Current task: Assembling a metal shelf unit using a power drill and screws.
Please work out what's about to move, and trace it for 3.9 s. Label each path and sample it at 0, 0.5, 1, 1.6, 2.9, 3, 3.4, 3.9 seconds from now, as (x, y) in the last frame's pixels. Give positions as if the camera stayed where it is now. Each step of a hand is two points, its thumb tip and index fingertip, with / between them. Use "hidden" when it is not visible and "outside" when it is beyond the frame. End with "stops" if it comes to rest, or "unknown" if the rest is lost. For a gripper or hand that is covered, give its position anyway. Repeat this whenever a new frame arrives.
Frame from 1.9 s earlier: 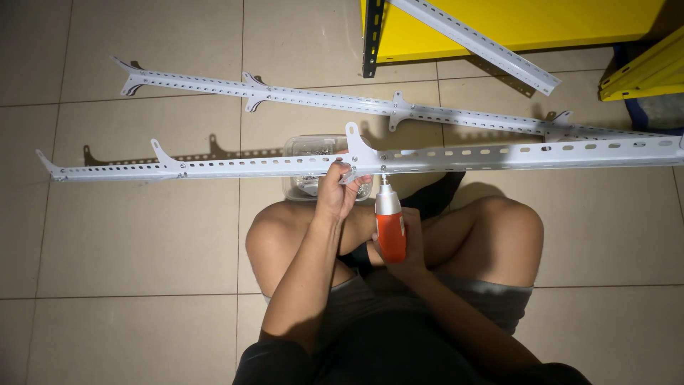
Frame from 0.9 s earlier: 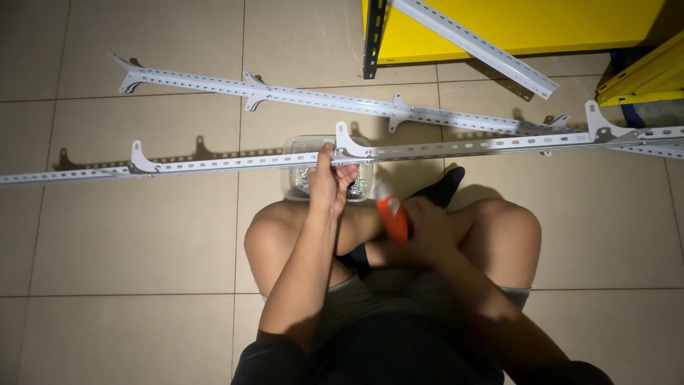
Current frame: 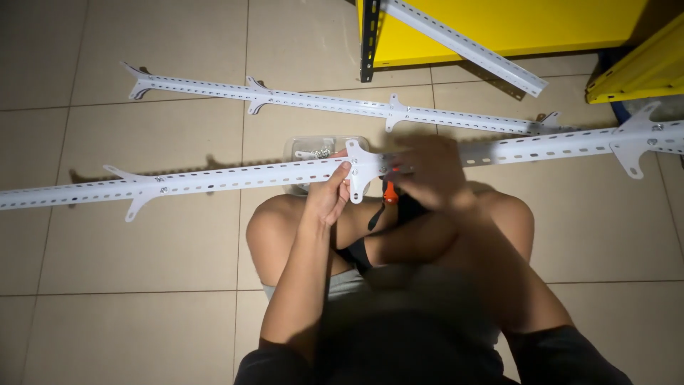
white slotted metal upright with brackets: (364, 166) (369, 184) (370, 189) (367, 171) (350, 158) (350, 163) (352, 168) (353, 167)
orange cordless drill: (391, 184) (391, 184) (391, 184) (391, 184) (441, 218) (467, 198) (423, 160) (412, 151)
left hand: (348, 163)/(354, 149) (357, 188)/(359, 172) (360, 195)/(365, 182) (356, 173)/(359, 165) (349, 154)/(347, 147) (350, 158)/(346, 153) (353, 163)/(349, 158) (351, 165)/(350, 158)
right hand: (390, 178)/(393, 162) (387, 190)/(393, 188) (385, 197)/(387, 191) (394, 230)/(405, 226) (469, 234)/(438, 209) (484, 241)/(445, 198) (433, 193)/(420, 179) (412, 174)/(417, 166)

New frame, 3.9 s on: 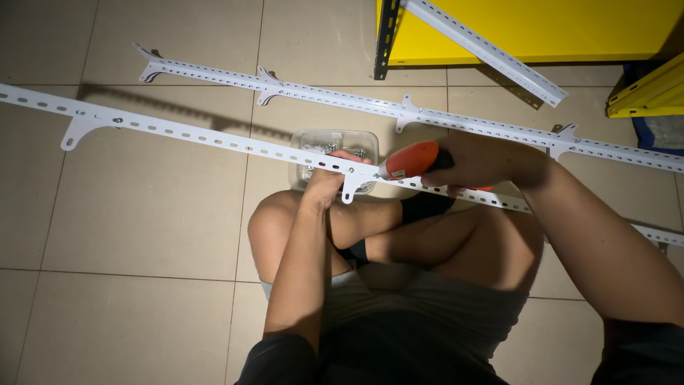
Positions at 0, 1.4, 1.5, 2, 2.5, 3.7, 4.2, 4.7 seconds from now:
white slotted metal upright with brackets: (359, 171) (361, 172) (361, 172) (361, 171) (361, 172) (354, 179) (350, 182) (348, 187)
orange cordless drill: (422, 160) (413, 146) (414, 146) (414, 147) (411, 146) (428, 149) (439, 153) (426, 164)
left hand: (358, 169)/(357, 162) (362, 173)/(360, 162) (361, 172)/(360, 162) (363, 171)/(361, 161) (363, 171)/(361, 161) (354, 177)/(354, 170) (351, 179)/(349, 168) (346, 190)/(342, 191)
right hand: (420, 183)/(425, 175) (397, 172)/(394, 161) (399, 171)/(400, 161) (401, 175)/(402, 166) (399, 173)/(406, 165) (422, 159)/(407, 153) (462, 151)/(420, 184) (444, 162)/(415, 186)

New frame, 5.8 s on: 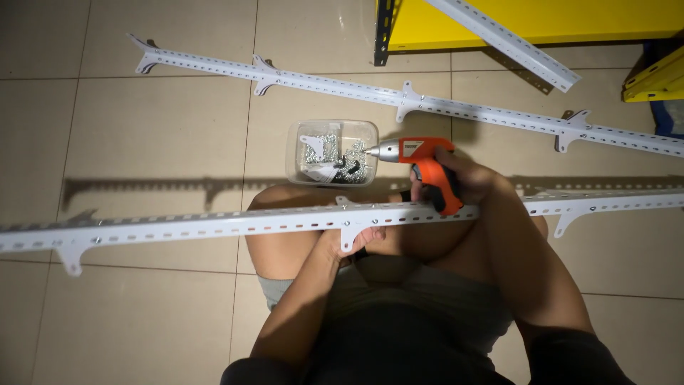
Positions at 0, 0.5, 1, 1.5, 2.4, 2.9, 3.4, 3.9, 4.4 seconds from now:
white slotted metal upright with brackets: (356, 218) (360, 196) (359, 161) (356, 136) (353, 121) (355, 120) (359, 123) (364, 144) (364, 144)
orange cordless drill: (425, 158) (424, 143) (405, 120) (404, 116) (402, 126) (406, 122) (407, 121) (397, 103) (425, 139)
left hand: (362, 205)/(380, 210) (377, 207)/(384, 194) (372, 164)/(374, 163) (383, 135)/(376, 140) (366, 128)/(370, 129) (372, 125)/(374, 129) (351, 193)/(345, 182) (357, 161)/(350, 161) (477, 85)/(469, 57)
right hand: (442, 149)/(414, 178) (434, 133)/(413, 156) (404, 118)/(396, 134) (405, 131)/(404, 119) (406, 151)/(419, 138) (409, 133)/(419, 135) (415, 137)/(423, 138) (412, 143)/(420, 143) (507, 77)/(518, 42)

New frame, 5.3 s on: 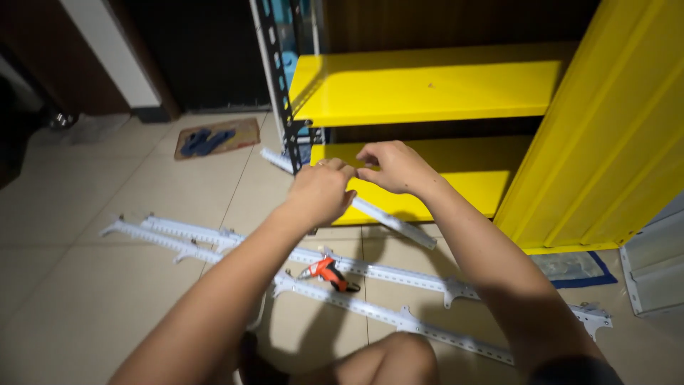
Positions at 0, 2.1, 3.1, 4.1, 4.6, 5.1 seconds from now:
left hand: (352, 195)/(352, 176) (309, 64)/(360, 79) (305, 317)/(301, 311) (297, 336)/(305, 347) (294, 330)/(300, 345) (294, 331)/(298, 343)

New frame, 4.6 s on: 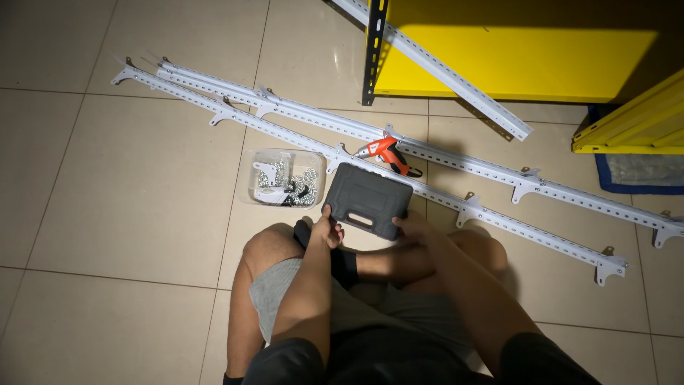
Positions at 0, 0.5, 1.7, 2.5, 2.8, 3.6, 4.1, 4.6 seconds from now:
black plastic tool case: (368, 200) (365, 197) (367, 184) (367, 176) stops
left hand: (327, 203)/(335, 216) (327, 204)/(332, 214) (371, 232)/(363, 218) (365, 242)/(361, 225) (366, 242)/(363, 226) (349, 218)/(346, 206) (347, 210)/(343, 198) (348, 208)/(344, 198)
right hand: (392, 218)/(393, 218) (391, 211)/(394, 214) (428, 159)/(418, 168) (387, 193)/(388, 192) (378, 198)/(377, 195) (378, 206)/(378, 201) (366, 204)/(366, 197) (363, 199)/(362, 197)

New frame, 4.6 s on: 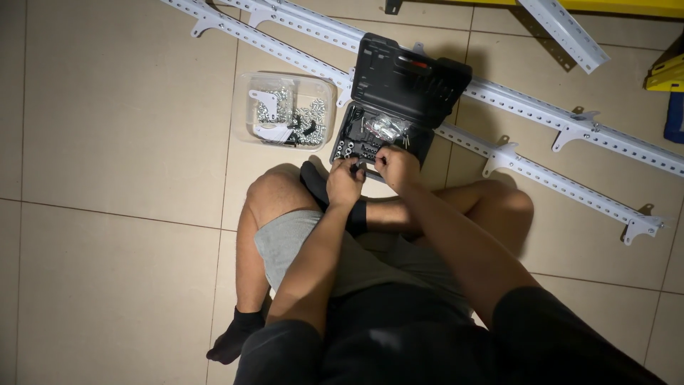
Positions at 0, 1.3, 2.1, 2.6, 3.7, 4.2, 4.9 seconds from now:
orange cordless drill: (408, 102) (408, 102) (408, 102) (408, 102) (414, 93) (426, 121) (456, 134)
black plastic tool case: (389, 122) (389, 122) (383, 148) (371, 176) (380, 176) stops
small driver bit: hidden (366, 195) (312, 154) hidden hidden hidden hidden
left hand: (361, 170)/(356, 159) (364, 197)/(363, 182) (321, 149)/(318, 143) (312, 135)/(314, 134) (365, 113)/(363, 109) (366, 129)/(368, 119) (354, 161)/(355, 155)
right hand: (378, 160)/(377, 158) (372, 196)/(369, 187) (448, 79)/(452, 76) (400, 176)/(401, 174) (417, 123)/(435, 113) (427, 144)/(440, 136) (455, 140)/(453, 147)

